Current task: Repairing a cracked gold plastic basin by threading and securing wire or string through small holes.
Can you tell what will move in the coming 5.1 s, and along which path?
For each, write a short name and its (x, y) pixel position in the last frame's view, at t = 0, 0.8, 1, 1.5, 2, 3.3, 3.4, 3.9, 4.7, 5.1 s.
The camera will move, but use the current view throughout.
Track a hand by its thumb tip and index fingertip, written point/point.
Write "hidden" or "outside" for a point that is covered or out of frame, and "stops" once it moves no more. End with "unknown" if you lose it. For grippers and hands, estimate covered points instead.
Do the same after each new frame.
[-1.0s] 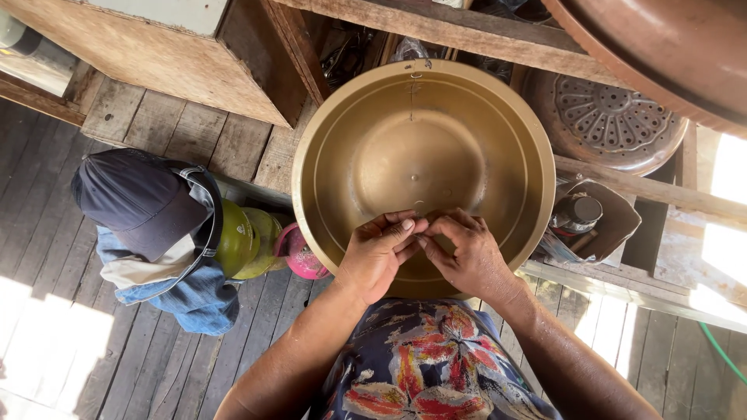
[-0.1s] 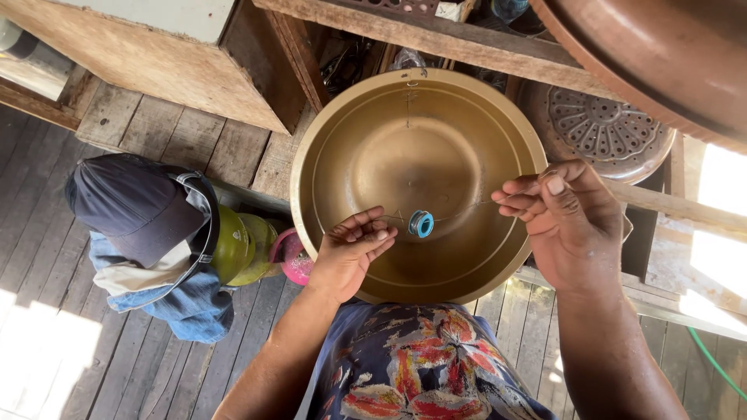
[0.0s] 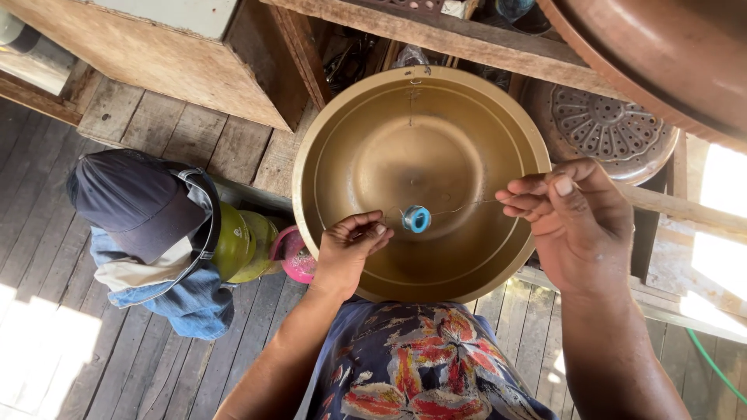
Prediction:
small blue spool of wire: (416, 219) (394, 213) (406, 226) (435, 240) (445, 237) (378, 203) (378, 202) (385, 205) (408, 225) (408, 221)
left hand: (382, 234)/(382, 215) (389, 222)/(375, 206) (422, 252)/(383, 196) (433, 258)/(422, 220) (405, 258)/(419, 229) (374, 214)/(368, 197) (373, 212)/(368, 195) (384, 217)/(374, 198) (418, 241)/(398, 214) (419, 239)/(401, 211)
right hand: (564, 184)/(553, 182) (620, 190)/(609, 207) (558, 219)/(631, 174) (458, 253)/(457, 237) (469, 230)/(469, 222) (528, 230)/(519, 213) (555, 233)/(546, 199) (469, 244)/(477, 213) (452, 237)/(447, 237) (468, 228)/(463, 229)

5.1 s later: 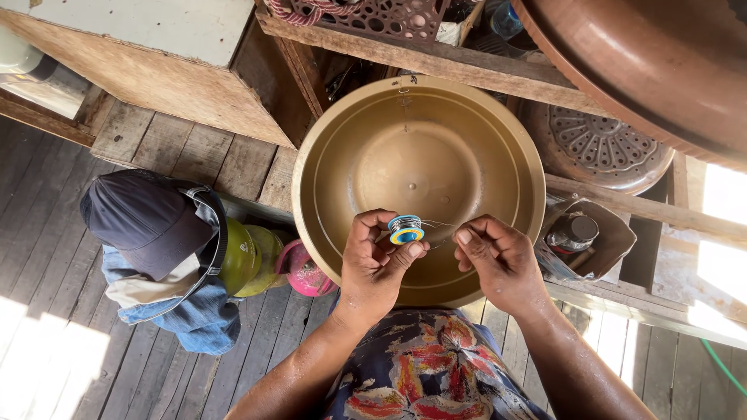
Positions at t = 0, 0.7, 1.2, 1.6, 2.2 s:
small blue spool of wire: (405, 230) (390, 221) (399, 224) (407, 221) (385, 216)
left hand: (416, 247)/(398, 220) (401, 233)/(383, 212) (394, 232)/(391, 212) (407, 237)/(398, 221) (376, 226)/(366, 210)
right hand: (464, 236)/(459, 237) (433, 279)/(438, 285) (441, 281)/(434, 268) (428, 269)/(427, 257) (495, 316)/(461, 289)

